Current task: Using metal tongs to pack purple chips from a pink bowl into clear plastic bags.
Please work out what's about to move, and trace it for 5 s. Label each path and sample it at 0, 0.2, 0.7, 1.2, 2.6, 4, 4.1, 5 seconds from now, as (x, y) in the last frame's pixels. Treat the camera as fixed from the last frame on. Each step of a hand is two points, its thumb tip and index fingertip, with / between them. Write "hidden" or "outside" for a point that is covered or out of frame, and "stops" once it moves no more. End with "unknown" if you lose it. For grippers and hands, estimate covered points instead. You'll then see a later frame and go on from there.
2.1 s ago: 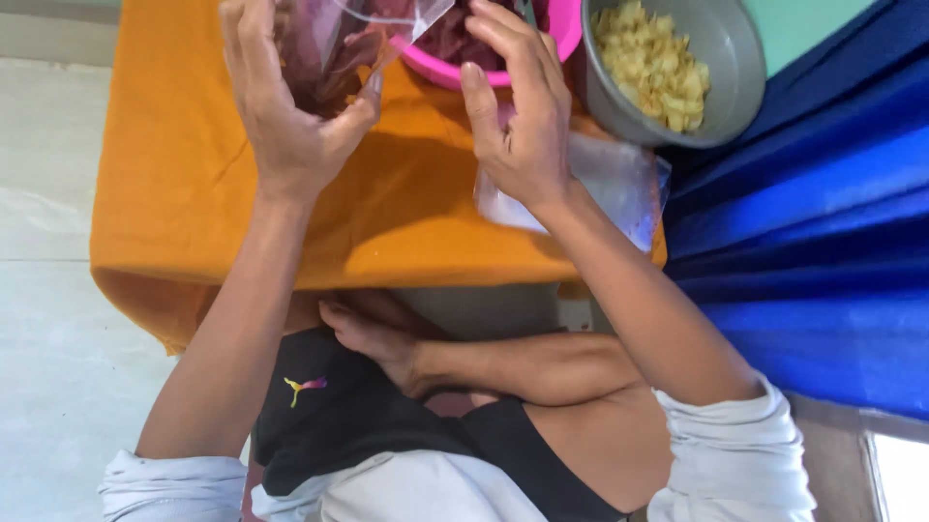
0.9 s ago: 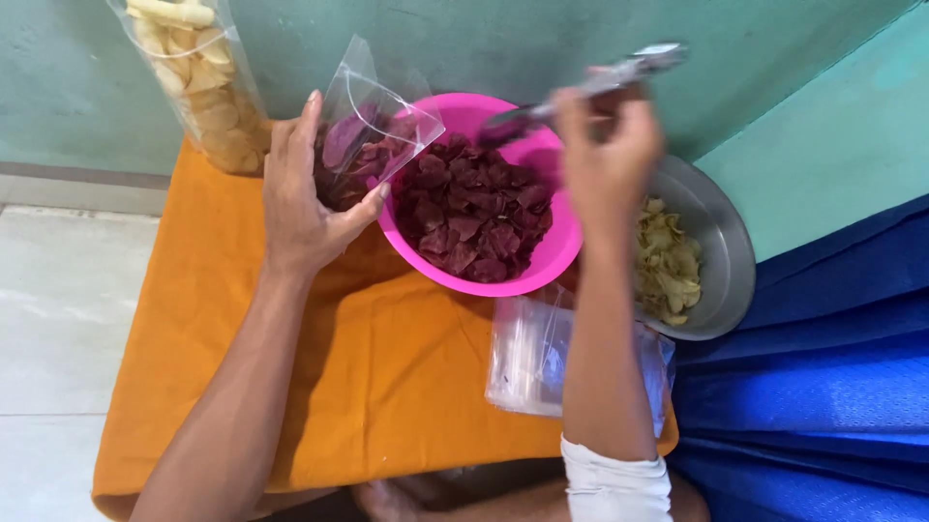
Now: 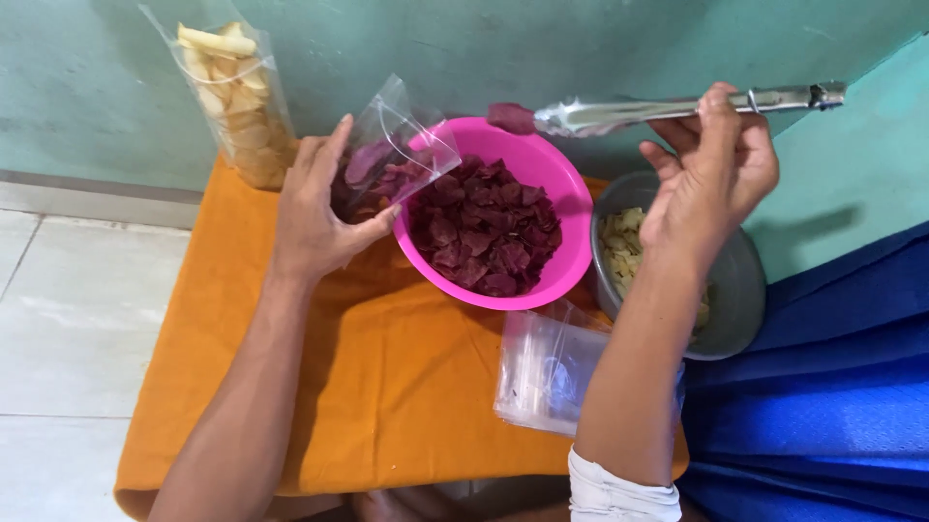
metal tongs: (685, 107) (614, 75) (568, 86) (600, 256) (598, 200) (654, 185) (651, 183) (547, 110)
clear plastic bag of purple chips: (386, 160) (387, 162) (380, 162) (355, 160) (382, 163) (361, 156) (371, 160) (391, 169)
purple chip: (509, 117) (440, 118) hidden hidden hidden hidden hidden hidden
left hand: (395, 212)/(350, 120) (395, 215)/(354, 124) (390, 215)/(350, 120) (387, 203)/(303, 114) (398, 218)/(347, 120) (392, 207)/(321, 115) (394, 210)/(333, 117) (406, 226)/(360, 132)
right hand: (717, 96)/(716, 99) (625, 59)/(634, 49) (584, 81)/(603, 58) (585, 262)/(627, 251) (588, 202)/(613, 182) (651, 176)/(688, 173) (646, 176)/(681, 172) (547, 110)/(582, 82)

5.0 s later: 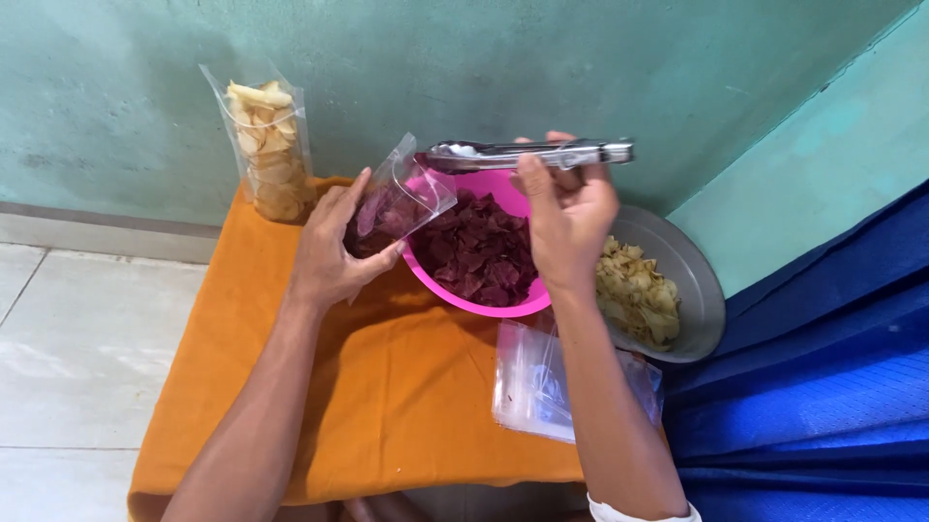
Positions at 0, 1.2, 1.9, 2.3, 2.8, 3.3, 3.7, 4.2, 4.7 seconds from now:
metal tongs: (525, 155) (586, 219) (554, 162) (587, 203) (552, 206) (576, 210) (588, 191) (573, 162) (571, 213)
clear plastic bag of purple chips: (393, 203) (372, 191) (391, 204) (388, 197) (391, 196) (394, 196) (392, 197) (363, 188) (374, 192)
left hand: (405, 252)/(368, 172) (394, 233)/(338, 161) (404, 247)/(361, 168) (400, 240)/(359, 164) (403, 240)/(362, 167) (403, 240)/(360, 165) (403, 241)/(360, 165) (392, 224)/(319, 147) (397, 230)/(340, 154)
right hand: (525, 155)/(551, 135) (588, 215)/(613, 209) (570, 156)/(594, 145) (596, 199)/(618, 197) (548, 208)/(573, 194) (574, 209)/(599, 196) (600, 189)/(620, 184) (584, 161)/(611, 153) (568, 212)/(594, 209)

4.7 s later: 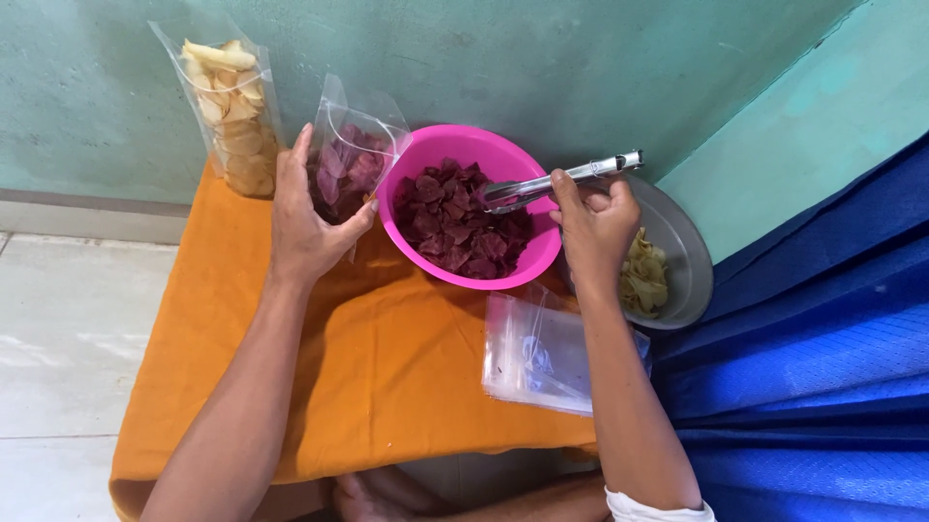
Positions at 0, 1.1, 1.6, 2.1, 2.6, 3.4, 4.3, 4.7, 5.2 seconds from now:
metal tongs: (560, 178) (548, 173) (523, 111) (588, 164) (589, 173) (526, 88) (551, 182) (568, 134) (534, 102)
clear plastic bag of purple chips: (350, 162) (357, 163) (369, 166) (335, 155) (340, 152) stops
reddish purple chip: hidden hidden hidden hidden hidden hidden hidden (450, 127) (367, 107)
left hand: (378, 203)/(310, 122) (382, 210)/(318, 125) (380, 214)/(324, 128) (373, 206)/(288, 128) (375, 204)/(294, 126) (373, 202)/(296, 130) (373, 199)/(301, 144) stops
right hand: (557, 178)/(584, 174) (560, 163)/(577, 170) (547, 98)/(566, 114) (588, 153)/(623, 152) (587, 167)/(616, 160) (543, 73)/(565, 82) (558, 172)/(577, 177) (600, 120)/(608, 135) (561, 95)/(578, 111)

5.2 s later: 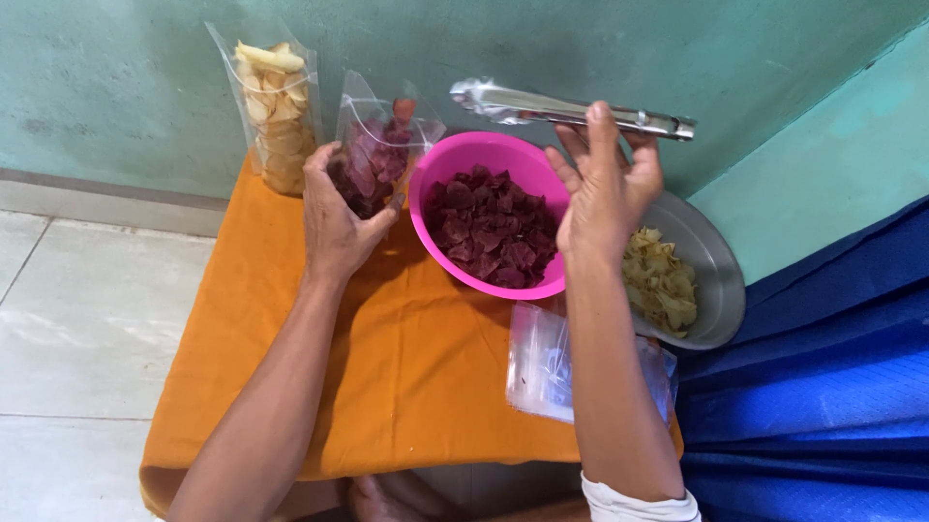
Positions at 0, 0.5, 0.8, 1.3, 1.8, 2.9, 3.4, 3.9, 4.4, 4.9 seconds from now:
metal tongs: (572, 113) (572, 187) (559, 179) (556, 178) (561, 177) (557, 206) (542, 251) stops
clear plastic bag of purple chips: (377, 152) (367, 154) (372, 154) (371, 155) (371, 155) (362, 166) (340, 198) (350, 255) (348, 254) (362, 295)
reddish purple chip: (404, 110) (354, 118) (353, 116) (352, 115) (352, 116) hidden hidden hidden hidden hidden
left hand: (400, 201)/(335, 146) (400, 201)/(329, 150) (402, 201)/(333, 149) (403, 203)/(334, 149) (404, 203)/(335, 151) (401, 203)/(320, 143) (382, 233)/(285, 177) (294, 259)/(308, 249) (308, 269)/(317, 275) (386, 334)/(361, 186)
right hand: (602, 108)/(617, 124) (583, 177)/(608, 182) (565, 170)/(591, 173) (562, 170)/(589, 172) (570, 167)/(596, 169) (549, 213)/(582, 198) (569, 257)/(594, 248) (387, 269)/(383, 254) (394, 273)/(386, 273) (383, 289)/(368, 298)

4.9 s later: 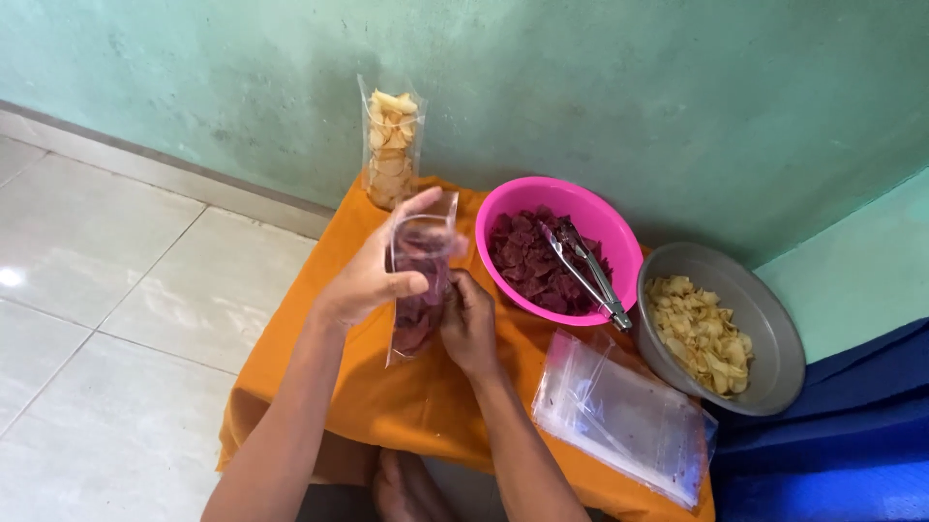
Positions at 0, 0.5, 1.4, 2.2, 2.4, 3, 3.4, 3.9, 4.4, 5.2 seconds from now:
metal tongs: (588, 274) (588, 274) (588, 274) (588, 274) (588, 274) (588, 274) (588, 274) (593, 238) (585, 189) (631, 207)
clear plastic bag of purple chips: (421, 278) (411, 242) (423, 232) (409, 218) (412, 223) (405, 244) (423, 209) (465, 194) (463, 192) (478, 197)
left hand: (433, 302)/(439, 191) (454, 260)/(389, 166) (449, 278)/(369, 188) (448, 251)/(381, 178) (445, 276)/(404, 211) (412, 269)/(357, 201) (451, 243)/(396, 171) (482, 236)/(443, 143) (479, 234)/(445, 152) (484, 235)/(471, 173)
right hand: (439, 282)/(426, 287) (447, 283)/(446, 261) (446, 298)/(446, 260) (443, 298)/(446, 267) (428, 295)/(428, 286) (438, 297)/(432, 298) (463, 300)/(458, 287) (611, 271)/(623, 237) (560, 196)/(594, 178) (610, 207)/(636, 204)

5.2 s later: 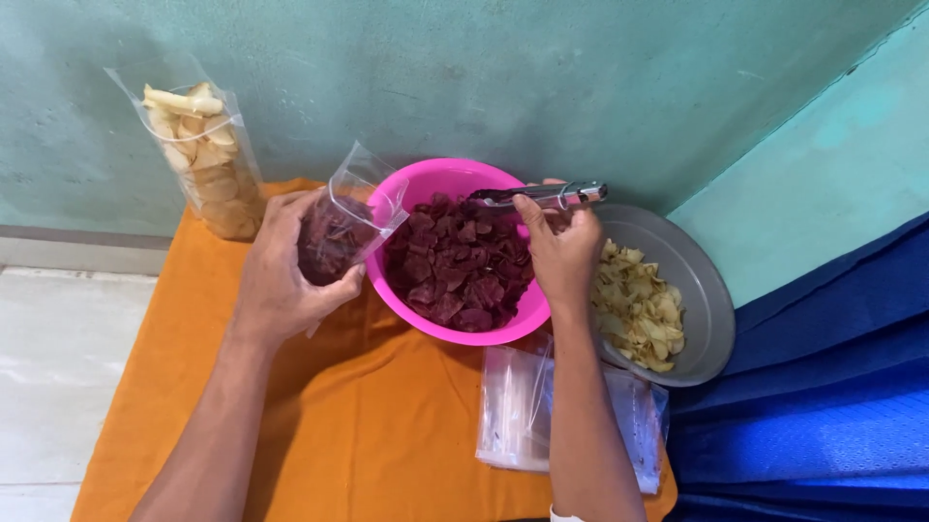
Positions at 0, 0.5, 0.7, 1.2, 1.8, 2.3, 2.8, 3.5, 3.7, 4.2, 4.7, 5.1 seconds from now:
metal tongs: (537, 196) (504, 189) (531, 183) (508, 200) (541, 203) (551, 192) (547, 188) (469, 211) (493, 205) (483, 191) (456, 200) (469, 197)
clear plastic bag of purple chips: (345, 225) (351, 227) (344, 225) (336, 217) (335, 220) (347, 226) (307, 220) (328, 213) (330, 214) (350, 223) (351, 238) (354, 237)
left hand: (368, 270)/(327, 195) (368, 277)/(327, 189) (363, 271)/(316, 179) (363, 270)/(290, 172) (360, 269)/(283, 172) (373, 272)/(328, 193) (360, 254)/(274, 170) (357, 260)/(275, 169) (360, 260)/(276, 167) (368, 266)/(311, 177) (372, 286)/(329, 183) (378, 290)/(336, 192)
right hand: (513, 200)/(542, 187) (528, 187)/(533, 186) (560, 183)/(563, 183) (499, 193)/(527, 185) (553, 190)/(565, 199) (591, 182)/(585, 204) (571, 184)/(582, 186) (451, 218)/(480, 214) (481, 205)/(504, 206) (485, 185)/(511, 179) (442, 210)/(472, 181) (461, 211)/(498, 187)

